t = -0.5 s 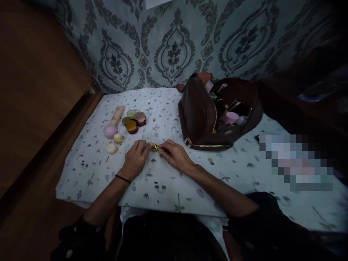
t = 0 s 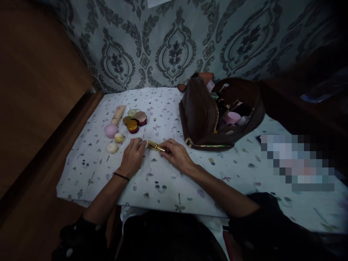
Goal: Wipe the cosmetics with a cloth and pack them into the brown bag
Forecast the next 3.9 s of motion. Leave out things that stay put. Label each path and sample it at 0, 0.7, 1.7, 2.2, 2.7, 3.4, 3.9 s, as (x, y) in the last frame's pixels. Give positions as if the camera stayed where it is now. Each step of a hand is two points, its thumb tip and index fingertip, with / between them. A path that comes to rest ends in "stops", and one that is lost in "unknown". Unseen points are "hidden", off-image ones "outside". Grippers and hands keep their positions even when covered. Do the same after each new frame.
small white cloth: (144, 144) (144, 143) (145, 144) hidden hidden (151, 144) (149, 143)
left hand: (143, 146)/(147, 142) (141, 145)/(147, 141) (143, 147)/(149, 142) (152, 152)/(157, 145) (154, 152)/(159, 146) (150, 150)/(154, 144) (148, 149)/(154, 143)

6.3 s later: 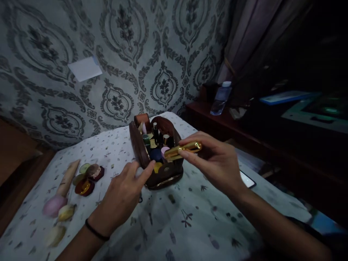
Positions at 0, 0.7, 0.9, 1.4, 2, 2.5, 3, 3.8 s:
gold cosmetic tube: (183, 150) (174, 120) (155, 114) (142, 122) (143, 128) hidden hidden hidden
left hand: (131, 179)/(153, 162) (134, 177)/(148, 161) (133, 179)/(147, 163) (135, 178)/(147, 164) (134, 175)/(148, 162) (135, 176)/(147, 161) (138, 177)/(147, 162) (149, 183)/(148, 160)
right hand: (178, 151)/(178, 146) (174, 119)/(170, 112) (154, 114)/(151, 111) (142, 122)/(140, 121) (145, 132)/(142, 131) (146, 131)/(143, 134) (146, 133)/(143, 137) unknown

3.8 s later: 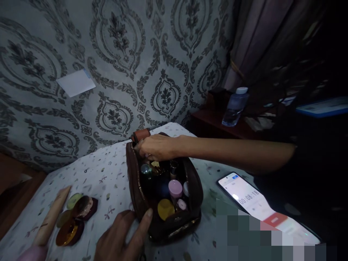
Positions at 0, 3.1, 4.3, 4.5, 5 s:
left hand: (151, 251)/(149, 210) outside outside outside (80, 211)/(76, 200)

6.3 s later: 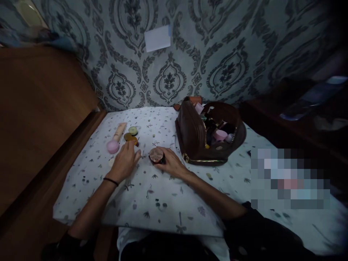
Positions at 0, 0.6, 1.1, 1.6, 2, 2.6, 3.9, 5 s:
small white cloth: (137, 151) (153, 154) (155, 155) (152, 158) (145, 163) (157, 164) (153, 154) (142, 158)
left hand: (138, 151)/(137, 144) (151, 149)/(155, 151) (155, 162)/(161, 160) (152, 148)/(156, 148) (145, 159)/(147, 154) (154, 161)/(158, 157) (151, 154)/(154, 152) (145, 152)/(143, 158)

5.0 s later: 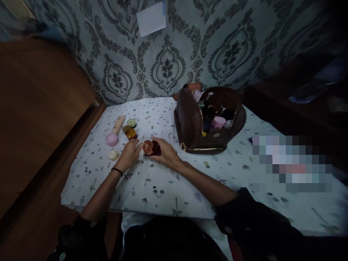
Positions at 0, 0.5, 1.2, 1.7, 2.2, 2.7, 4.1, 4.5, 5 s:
small white cloth: (140, 149) (142, 153) (144, 152) (152, 145) (147, 148) (148, 149) (145, 148) (146, 146) (145, 145)
red jar with rose-gold lid: (151, 148) (153, 150) (155, 150) (157, 148) (157, 146) (159, 144) (155, 146) stops
left hand: (142, 143)/(141, 149) (145, 151)/(145, 151) (146, 148)/(150, 143) (147, 150)/(154, 142) (144, 149)/(153, 146) (153, 147)/(153, 140) (142, 150)/(149, 147) (144, 148)/(150, 145) (145, 146)/(150, 141)
right hand: (148, 158)/(149, 138) (148, 160)/(147, 138) (155, 147)/(150, 140) (155, 145)/(151, 138) (153, 148)/(151, 137) (153, 149)/(152, 138) (155, 146)/(152, 137) stops

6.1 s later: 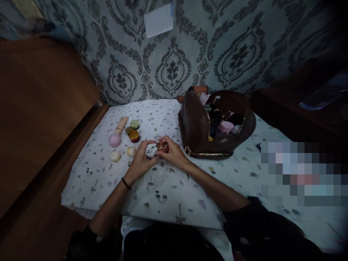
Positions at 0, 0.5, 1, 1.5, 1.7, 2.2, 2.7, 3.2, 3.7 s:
small white cloth: (151, 151) (141, 146) (148, 145) (152, 151) (150, 153) (150, 151) (155, 149) (154, 152) (152, 152)
left hand: (158, 154)/(156, 143) (145, 146)/(142, 142) (150, 145)/(153, 143) (152, 151)/(159, 148) (149, 154)/(156, 150) (150, 151)/(155, 147) (150, 152)/(159, 147) (151, 155)/(160, 152) (149, 155)/(157, 149)
right hand: (155, 152)/(158, 142) (158, 151)/(157, 141) (159, 151)/(157, 141) (159, 150)/(158, 141) (159, 150)/(157, 140) (161, 147)/(157, 138) stops

